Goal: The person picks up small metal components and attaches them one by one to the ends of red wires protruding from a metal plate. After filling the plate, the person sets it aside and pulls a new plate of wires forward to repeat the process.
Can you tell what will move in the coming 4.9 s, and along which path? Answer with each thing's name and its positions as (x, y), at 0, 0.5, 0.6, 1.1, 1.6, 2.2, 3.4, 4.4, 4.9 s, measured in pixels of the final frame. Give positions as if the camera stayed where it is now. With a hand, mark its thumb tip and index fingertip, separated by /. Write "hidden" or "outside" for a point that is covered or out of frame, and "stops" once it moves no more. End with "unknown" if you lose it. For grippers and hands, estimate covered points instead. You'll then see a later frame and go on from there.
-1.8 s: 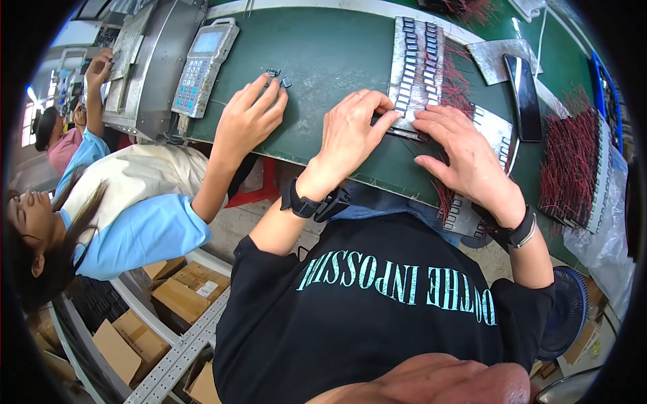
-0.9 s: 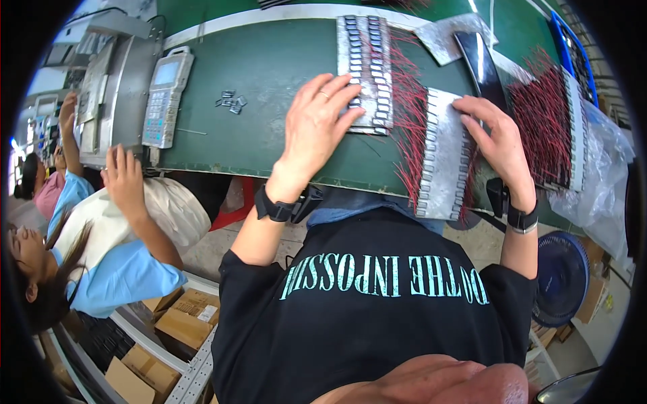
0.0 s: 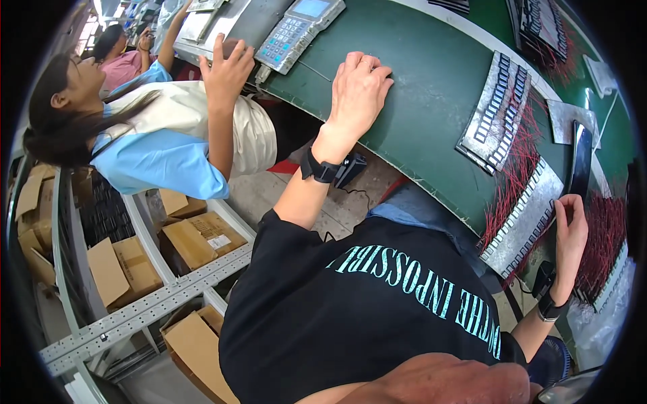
small black rectangular frame: hidden (406, 98) (417, 102) (500, 168) (501, 176) (487, 145) hidden hidden hidden
small component with red wires: (554, 203) (562, 204) (550, 200) (503, 170) (502, 176) (487, 145) hidden hidden hidden
small component with red wires: hidden hidden hidden hidden hidden hidden (552, 206) (514, 177) (510, 186)
left hand: (389, 83)/(388, 73) (404, 105)/(405, 95) (418, 107)/(420, 97) (499, 175)/(507, 161) (498, 182)/(508, 172) (480, 143)/(484, 136) (370, 90)/(375, 87) (507, 173)/(508, 172) (507, 180)/(510, 181)
right hand: (560, 203)/(563, 203) (563, 207)/(560, 193) (551, 203)/(548, 193) (509, 173)/(510, 169) (508, 177)/(511, 175) (556, 200)/(560, 182) (556, 210)/(558, 206) (516, 187)/(519, 179) (515, 190)/(516, 184)

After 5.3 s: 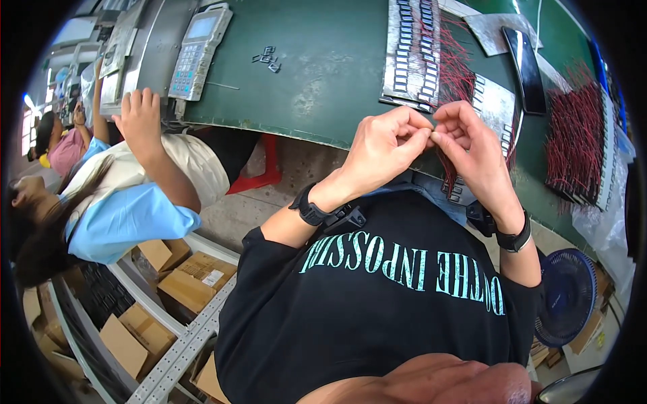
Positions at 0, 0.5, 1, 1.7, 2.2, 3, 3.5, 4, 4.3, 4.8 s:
small black rectangular frame: (433, 131) (394, 104) (398, 96) hidden hidden hidden hidden hidden hidden hidden
small component with red wires: (434, 131) (394, 104) (398, 96) hidden hidden hidden hidden hidden hidden hidden
small black rectangular frame: hidden hidden hidden hidden hidden hidden hidden (275, 64) (322, 68) (424, 93)
small component with red wires: hidden hidden hidden hidden hidden hidden hidden hidden (572, 174) (480, 126)
left hand: (422, 128)/(425, 125) (385, 95)/(381, 97) (390, 99)/(383, 91) (396, 108)/(393, 66) (392, 96)/(381, 55) (387, 71)/(388, 64) (235, 68)/(233, 63) (272, 70)/(269, 65) (323, 74)/(325, 68) (423, 80)/(424, 82)
right hand: (436, 135)/(438, 121) (416, 109)/(411, 99) (413, 99)/(414, 90) outside (488, 1)/outside (521, 113)/(519, 105) (520, 142)/(522, 137) (541, 157)/(539, 146) (569, 175)/(564, 166) (484, 131)/(480, 121)

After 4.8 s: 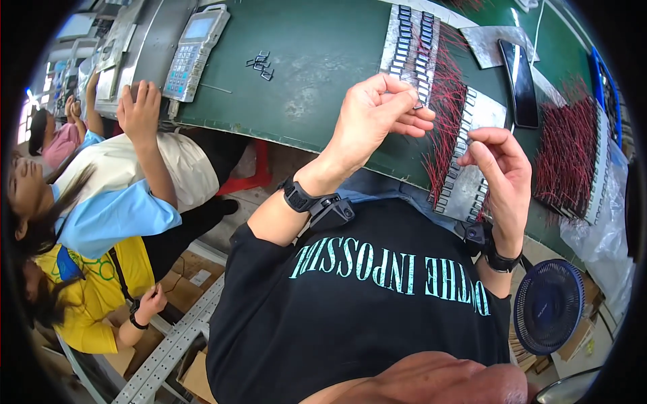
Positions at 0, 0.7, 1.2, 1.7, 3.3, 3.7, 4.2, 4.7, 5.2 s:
small black rectangular frame: (418, 106) (450, 129) (453, 125) (454, 125) (506, 108) stops
small component with red wires: (470, 141) (455, 124) (454, 125) (454, 125) (506, 108) stops
small black rectangular frame: hidden hidden hidden hidden hidden (273, 67) (361, 88) (454, 130) (455, 139)
small component with red wires: hidden hidden hidden hidden (496, 164) (495, 166) (497, 153) (459, 133) (455, 139)
left hand: (417, 93)/(418, 95) (442, 119)/(444, 120) (447, 119)/(450, 121) (448, 121)/(452, 124) (265, 89)/(259, 86) (270, 67)/(265, 65) (316, 60)/(314, 56) (449, 136)/(457, 120) (448, 142)/(453, 131)
right hand: (473, 147)/(470, 137) (463, 132)/(464, 123) (462, 134)/(464, 126) (462, 131)/(462, 124) (502, 166)/(505, 161) (502, 167)/(505, 162) (505, 157)/(506, 152) (467, 135)/(465, 128) (463, 139)/(460, 132)

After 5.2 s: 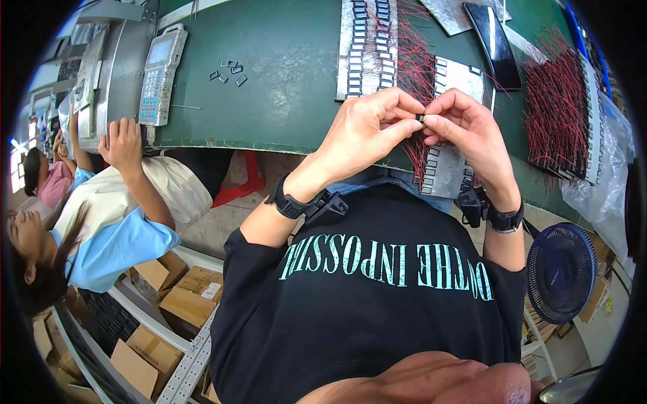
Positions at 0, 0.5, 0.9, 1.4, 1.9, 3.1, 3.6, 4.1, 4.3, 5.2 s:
small black rectangular frame: (421, 118) (451, 102) (477, 80) (477, 87) stops
small component with red wires: (422, 118) (451, 102) (477, 80) (477, 87) stops
small black rectangular frame: (241, 80) (241, 80) (241, 80) (241, 80) (241, 89) (432, 102) (449, 113) (499, 86) (491, 76) (467, 101)
small component with red wires: hidden hidden hidden (477, 153) (476, 148) (438, 102) (454, 113) (503, 86) (497, 77) (467, 101)
left hand: (413, 124)/(417, 110) (427, 123)/(433, 101) (408, 123)/(417, 105) (252, 108)/(248, 98) (230, 100)/(226, 93) (424, 95)/(429, 97) (436, 115)/(438, 106) (443, 121)/(447, 116) (446, 124)/(448, 119) (221, 93)/(218, 88)
right hand: (429, 116)/(426, 110) (463, 109)/(462, 100) (485, 85)/(487, 78) (483, 152)/(487, 143) (482, 150)/(484, 143) (446, 106)/(445, 99) (465, 119)/(465, 110) (500, 93)/(504, 86) (499, 88)/(505, 84) (505, 161)/(506, 158)

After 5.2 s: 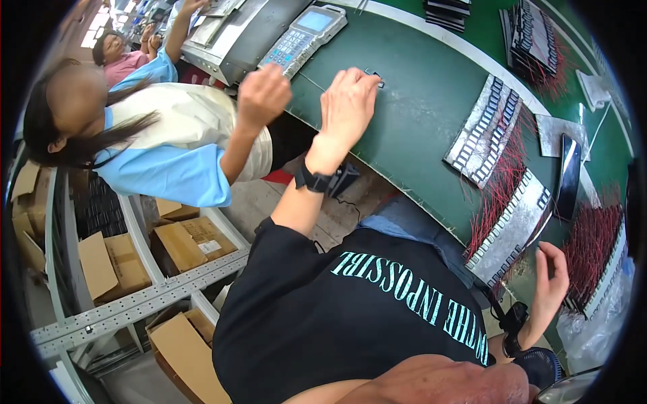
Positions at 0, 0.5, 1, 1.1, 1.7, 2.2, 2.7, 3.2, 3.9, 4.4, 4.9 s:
small black rectangular frame: hidden hidden hidden hidden hidden hidden hidden (511, 175) (512, 187) (512, 198) (552, 203)
small component with red wires: hidden (561, 255) (562, 245) (559, 246) (557, 243) (559, 230) (560, 219) (536, 197) (514, 188) (512, 198) (552, 203)
left hand: (379, 89)/(379, 83) (388, 90)/(386, 86) (374, 86)/(372, 86) (375, 85)/(373, 85) (380, 83)/(380, 79) (365, 85)/(352, 82) (451, 105)/(452, 99) (507, 178)/(514, 169) (508, 190)/(512, 182) (508, 199)/(512, 192) (537, 90)/(534, 64)
right hand: (541, 253)/(542, 251) (559, 257)/(559, 254) (562, 246)/(561, 244) (560, 247)/(559, 245) (560, 247)/(558, 243) (549, 212)/(548, 207) (565, 226)/(565, 220) (541, 203)/(541, 197) (520, 191)/(520, 190) (515, 200)/(520, 191) (554, 212)/(556, 206)

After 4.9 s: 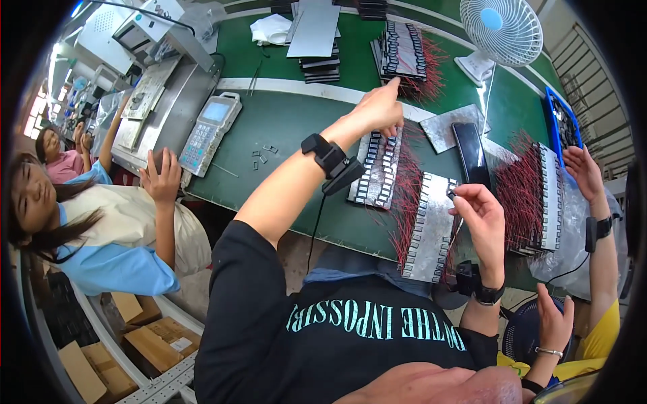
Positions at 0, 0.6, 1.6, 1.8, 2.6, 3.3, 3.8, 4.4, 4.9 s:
small black rectangular frame: hidden hidden hidden (279, 158) (310, 188) (406, 207) (428, 213) (450, 202) (449, 198)
small component with red wires: hidden hidden (442, 243) (441, 243) (437, 228) (408, 207) (428, 213) (450, 202) (449, 198)
left hand: (406, 107)/(401, 84) (373, 200)/(382, 193) (267, 153)/(269, 146) (278, 159)/(278, 155) (307, 192)/(305, 186) (400, 212)/(404, 201) (420, 220)/(425, 209) (429, 245)/(436, 237) (423, 231)/(425, 224)
right hand: (457, 200)/(457, 193) (457, 196)/(458, 192) (448, 244)/(451, 240) (449, 245)/(450, 240) (447, 226)/(443, 219) (415, 209)/(414, 204) (427, 217)/(426, 212) (455, 207)/(458, 202) (456, 222)/(462, 217)

